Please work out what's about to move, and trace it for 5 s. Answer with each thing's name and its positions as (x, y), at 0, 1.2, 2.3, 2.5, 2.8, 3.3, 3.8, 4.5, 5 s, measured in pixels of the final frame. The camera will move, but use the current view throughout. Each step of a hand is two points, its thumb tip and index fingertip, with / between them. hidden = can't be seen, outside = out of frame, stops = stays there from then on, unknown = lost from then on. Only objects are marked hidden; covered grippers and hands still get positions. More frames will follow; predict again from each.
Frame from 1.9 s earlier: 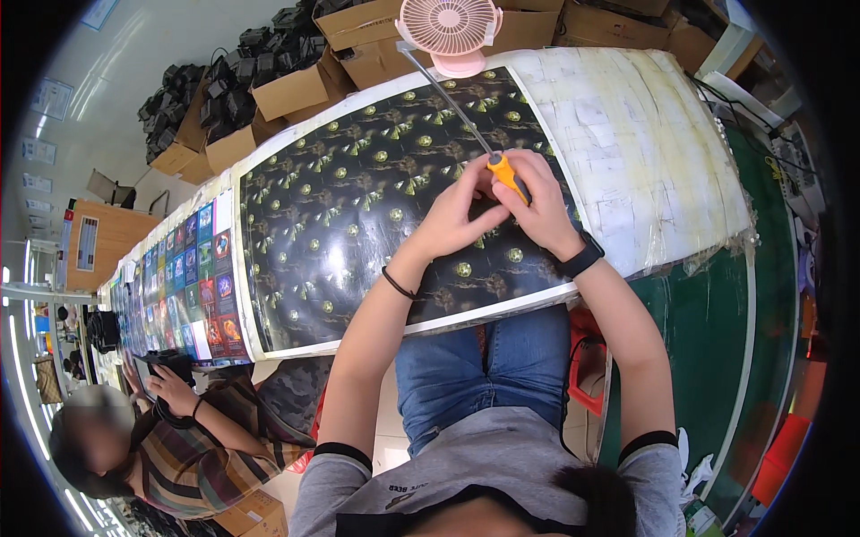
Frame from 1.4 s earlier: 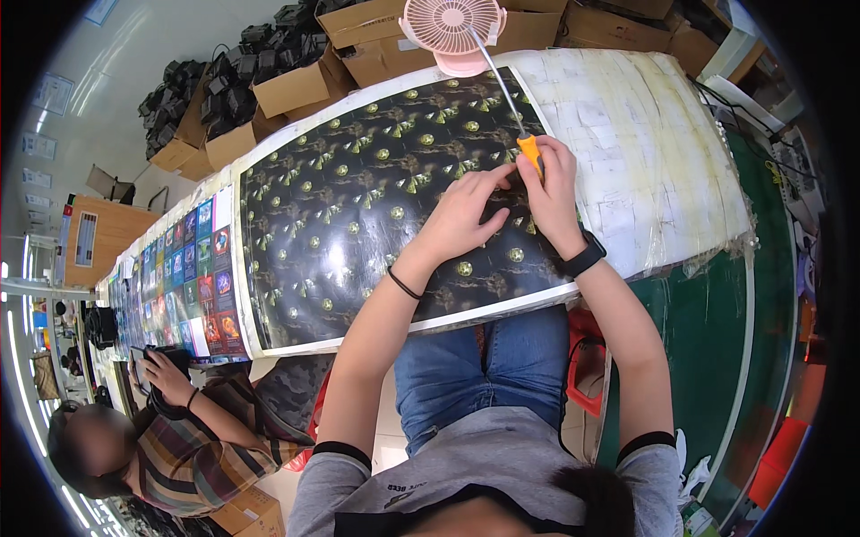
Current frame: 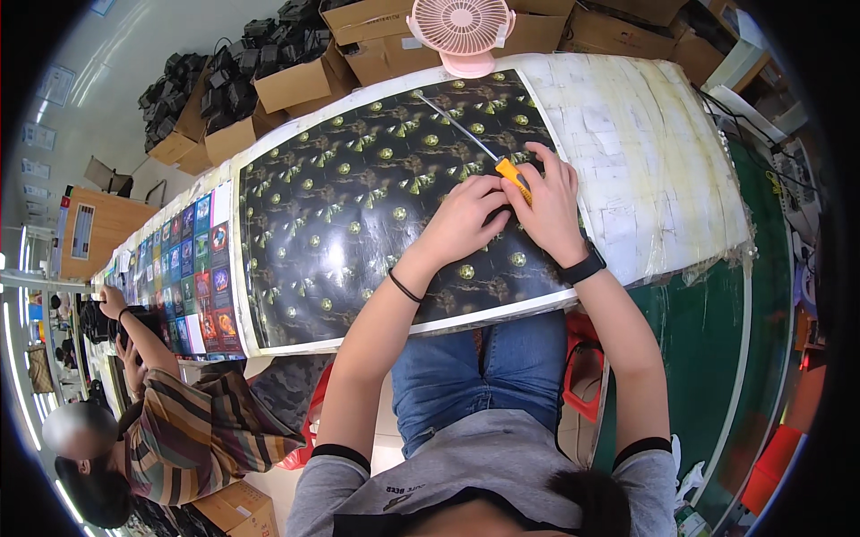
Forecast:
yellow-handled screwdriver: (496, 160) (494, 158) (524, 174) (530, 177) (540, 145) (550, 131) (559, 140) (525, 153) (511, 159)
right hand: (509, 183)/(518, 168) (509, 182)/(518, 166) (541, 191)/(548, 175) (549, 196)/(554, 178) (556, 168)/(550, 162) (562, 151)/(558, 149) (580, 158)/(563, 154) (510, 177)/(514, 177) (504, 184)/(508, 178)

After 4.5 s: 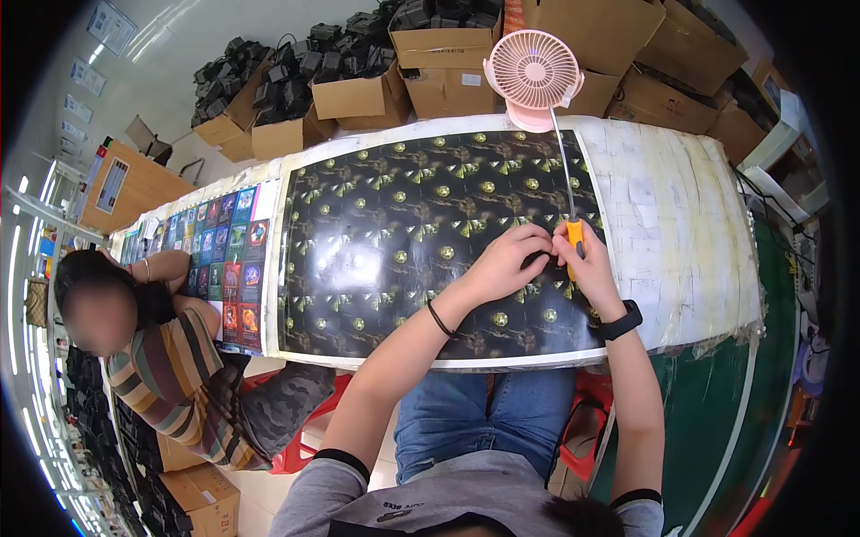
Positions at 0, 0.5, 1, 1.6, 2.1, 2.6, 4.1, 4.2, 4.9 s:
yellow-handled screwdriver: (572, 215) (559, 218) (561, 221) (522, 218) (508, 201) (523, 211) (527, 215) (531, 222) (538, 212)
left hand: (544, 259)/(550, 251) (542, 258)/(546, 250) (536, 241)/(538, 228) (518, 210)/(524, 208) (498, 187)/(509, 190) (523, 224)/(524, 183) (535, 231)/(530, 186) (536, 230)/(533, 189) (553, 231)/(545, 182)
right hand: (556, 236)/(559, 235) (549, 240)/(552, 235) (553, 237)/(559, 224) (536, 244)/(538, 229) (528, 248)/(535, 224) (534, 243)/(546, 218) (539, 251)/(553, 215) (542, 249)/(555, 215) (545, 255)/(555, 219)

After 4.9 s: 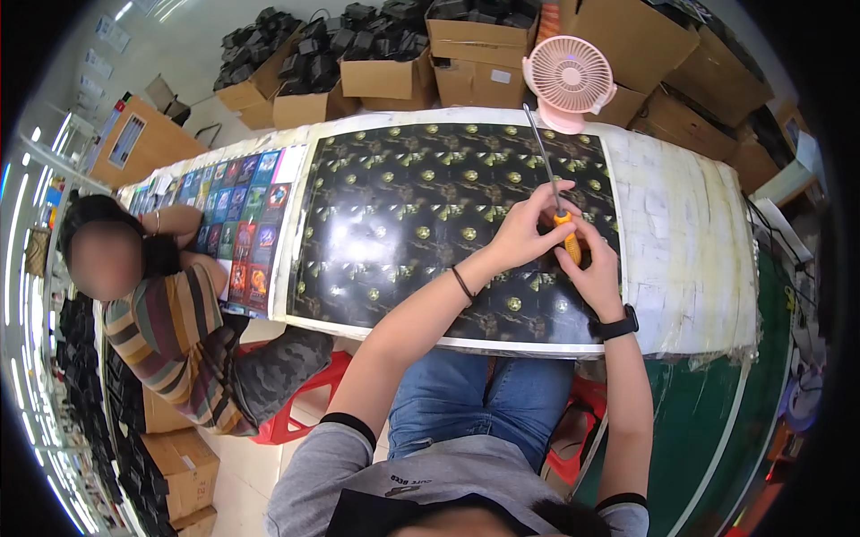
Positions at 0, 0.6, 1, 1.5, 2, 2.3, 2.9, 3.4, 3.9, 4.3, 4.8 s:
yellow-handled screwdriver: (559, 208) (576, 213) (553, 202) (554, 196) (575, 215) (577, 209) (553, 191) (552, 197) (544, 200) (555, 200) (553, 201)
left hand: (571, 228)/(569, 181) (550, 190)/(558, 191) (547, 194)/(543, 175) (548, 185)/(548, 180) (570, 211)/(563, 209) (569, 202)/(566, 200) (550, 182)/(551, 158) (550, 186)/(547, 156) (544, 195)/(539, 166) (557, 214)/(541, 155) (555, 209)/(541, 162)
right hand: (561, 251)/(573, 217) (603, 237)/(610, 228) (568, 242)/(579, 220) (574, 241)/(583, 216) (580, 239)/(589, 217) (582, 237)/(591, 216) (581, 234)/(588, 214) (583, 239)/(583, 231) (574, 244)/(572, 239) (563, 247)/(578, 219) (559, 250)/(573, 215)

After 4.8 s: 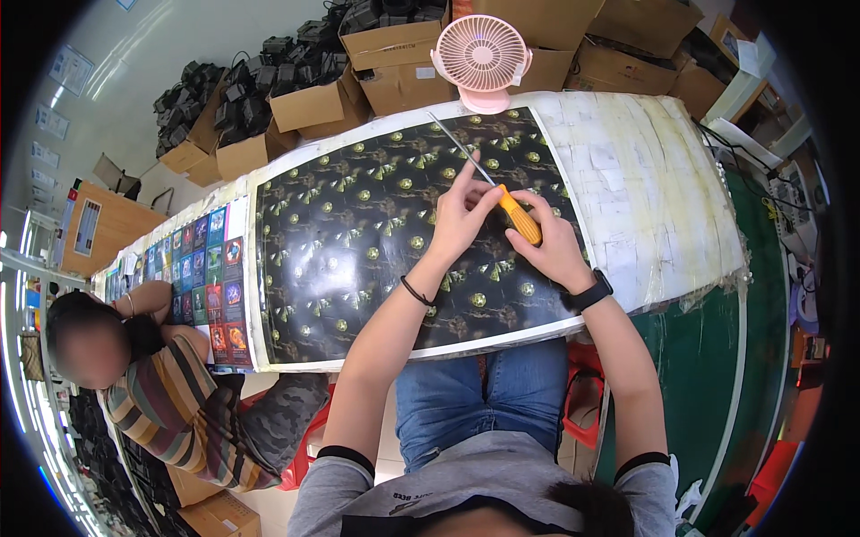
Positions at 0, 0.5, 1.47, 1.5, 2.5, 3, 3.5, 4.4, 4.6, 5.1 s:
yellow-handled screwdriver: (494, 185) (509, 189) (480, 203) (479, 203) (481, 203) (479, 202) (575, 152) (529, 182) (511, 204) (517, 206)
left hand: (499, 192)/(473, 150) (512, 209)/(504, 159) (578, 319)/(594, 282) (576, 318)/(593, 283) (572, 317)/(588, 288) (578, 317)/(591, 277) (498, 187)/(489, 157) (544, 265)/(531, 257) stops
right hand: (512, 232)/(518, 194) (515, 226)/(523, 191) (514, 237)/(507, 199) (514, 237)/(507, 199) (511, 239)/(507, 200) (511, 233)/(506, 198) (568, 193)/(569, 171) (560, 199)/(567, 191) (542, 210)/(548, 204) (547, 208)/(553, 208)

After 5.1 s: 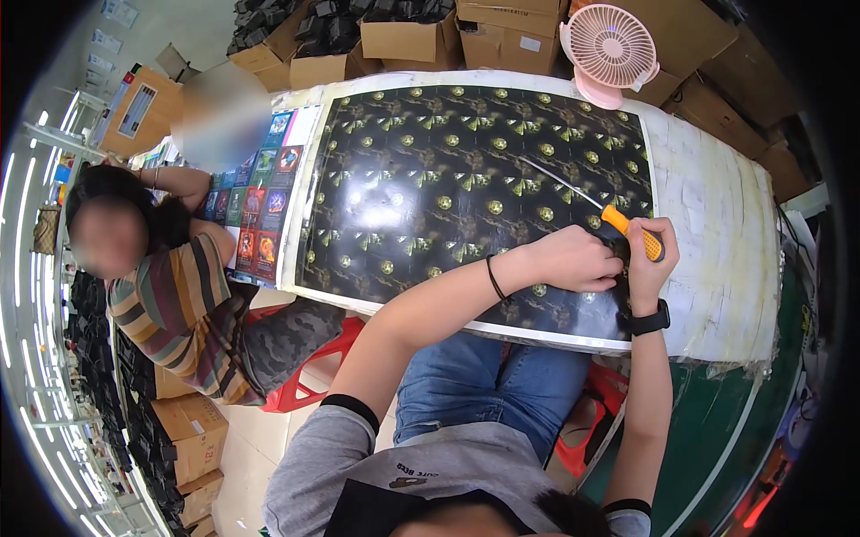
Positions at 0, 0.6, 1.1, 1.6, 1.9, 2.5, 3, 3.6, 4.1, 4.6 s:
yellow-handled screwdriver: (602, 208) (602, 208) (603, 206) (632, 222) (600, 239) (591, 248) (575, 249) (590, 249) stops
right hand: (630, 222)/(636, 224) (630, 222)/(636, 226) (633, 222)/(638, 223) (686, 229)/(671, 223) (655, 233)/(644, 228) (616, 247)/(621, 240) (596, 261)/(603, 247) (613, 249)/(618, 247) stops

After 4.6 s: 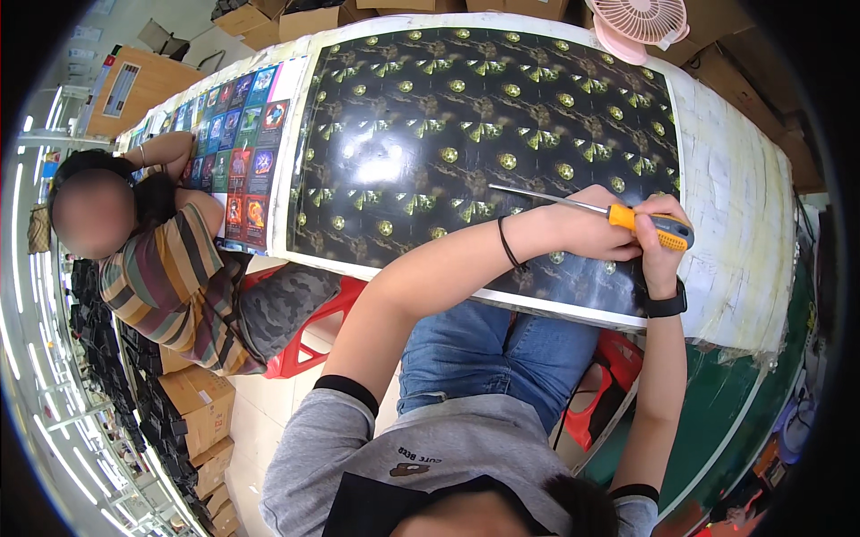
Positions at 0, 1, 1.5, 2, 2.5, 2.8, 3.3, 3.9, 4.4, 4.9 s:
yellow-handled screwdriver: (606, 212) (614, 201) (622, 206) (618, 205) (608, 173) (600, 198) (636, 186) (612, 177) (623, 189) (609, 181)
right hand: (635, 215)/(638, 213) (639, 209)/(644, 202) (646, 208)/(650, 204) (645, 210)/(649, 208) (625, 204)/(634, 190) (637, 215)/(638, 199) (678, 181)/(671, 180) (662, 175)/(661, 180) (664, 173)/(663, 181) (652, 173)/(656, 175)

